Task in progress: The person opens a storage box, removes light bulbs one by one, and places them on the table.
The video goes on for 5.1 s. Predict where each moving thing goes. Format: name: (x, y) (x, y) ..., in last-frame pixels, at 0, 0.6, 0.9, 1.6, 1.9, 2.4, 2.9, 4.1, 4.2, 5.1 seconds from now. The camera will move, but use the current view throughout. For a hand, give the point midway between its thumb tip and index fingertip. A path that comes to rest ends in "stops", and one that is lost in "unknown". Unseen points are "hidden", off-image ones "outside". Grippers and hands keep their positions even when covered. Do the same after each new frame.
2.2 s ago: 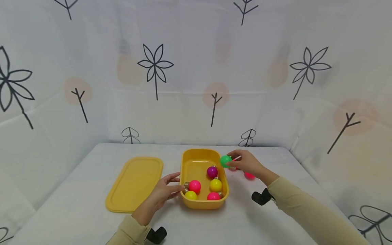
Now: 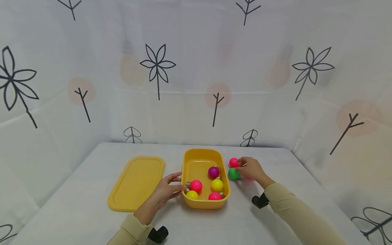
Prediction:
pink light bulb: (196, 186) (196, 186) (196, 186) (196, 186) (196, 186) (196, 186) (196, 186) (196, 181) (197, 181) (210, 174)
right hand: (242, 167) (238, 159) (233, 157) (218, 154) (210, 156) (200, 162) (197, 177) (201, 181) (202, 180) (216, 174)

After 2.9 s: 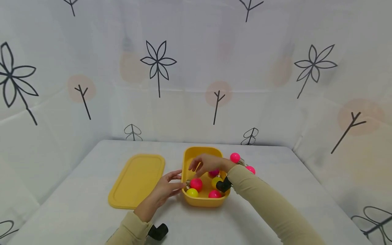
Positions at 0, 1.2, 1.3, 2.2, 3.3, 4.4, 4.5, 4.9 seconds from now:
pink light bulb: (196, 184) (196, 180) (197, 179) (210, 172) (230, 165) (250, 168) (252, 168) (259, 170)
right hand: (198, 175) (202, 179) (203, 178) (216, 172) (237, 166) (258, 168) (259, 169) (266, 171)

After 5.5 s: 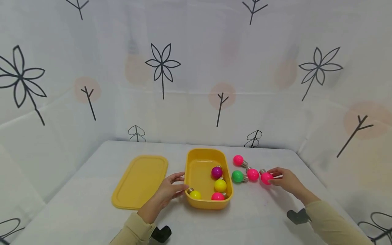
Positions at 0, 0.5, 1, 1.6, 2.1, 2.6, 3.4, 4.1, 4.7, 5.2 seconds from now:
purple light bulb: (217, 172) (217, 172) (217, 172) (217, 172) (217, 172) (217, 172) (217, 172) (217, 172) (206, 168) (205, 169)
right hand: (275, 178) (273, 179) (274, 174) (267, 168) (258, 162) (247, 158) (228, 154) (214, 160) (211, 163) (209, 169)

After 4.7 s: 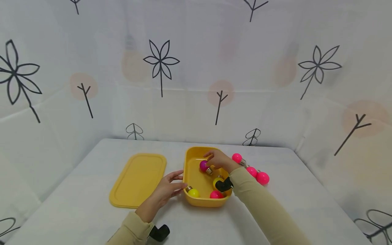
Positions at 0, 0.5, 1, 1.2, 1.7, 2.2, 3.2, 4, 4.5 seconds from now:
purple light bulb: (205, 166) (204, 168) (201, 163) (203, 161) (212, 158) (224, 157) (235, 161) (233, 165) (233, 166)
right hand: (210, 162) (208, 167) (205, 163) (207, 160) (218, 157) (230, 156) (241, 160) (240, 164) (242, 157)

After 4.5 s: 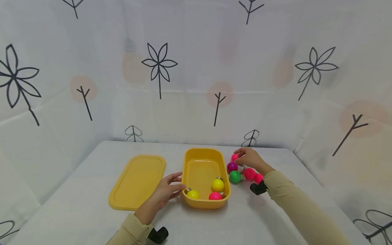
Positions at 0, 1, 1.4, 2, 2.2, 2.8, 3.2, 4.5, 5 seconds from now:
yellow light bulb: (218, 185) (218, 185) (218, 185) (202, 183) (199, 178) (194, 174) (191, 179) (202, 165) (219, 162)
right hand: (240, 158) (223, 160) (213, 169) (208, 171) (207, 174) (201, 175) (199, 179) (210, 168) (228, 164)

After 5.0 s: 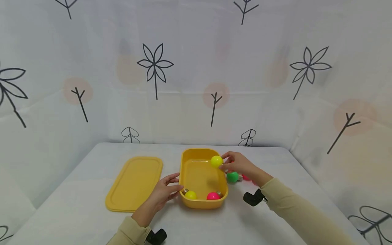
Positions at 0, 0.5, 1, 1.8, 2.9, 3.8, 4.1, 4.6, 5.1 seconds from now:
yellow light bulb: (217, 162) (234, 165) (244, 172) (245, 181) (244, 183) (244, 183) (244, 183) hidden hidden
right hand: (226, 164) (243, 168) (254, 176) (256, 185) (249, 169) (223, 163) (214, 163) (201, 165) (194, 174)

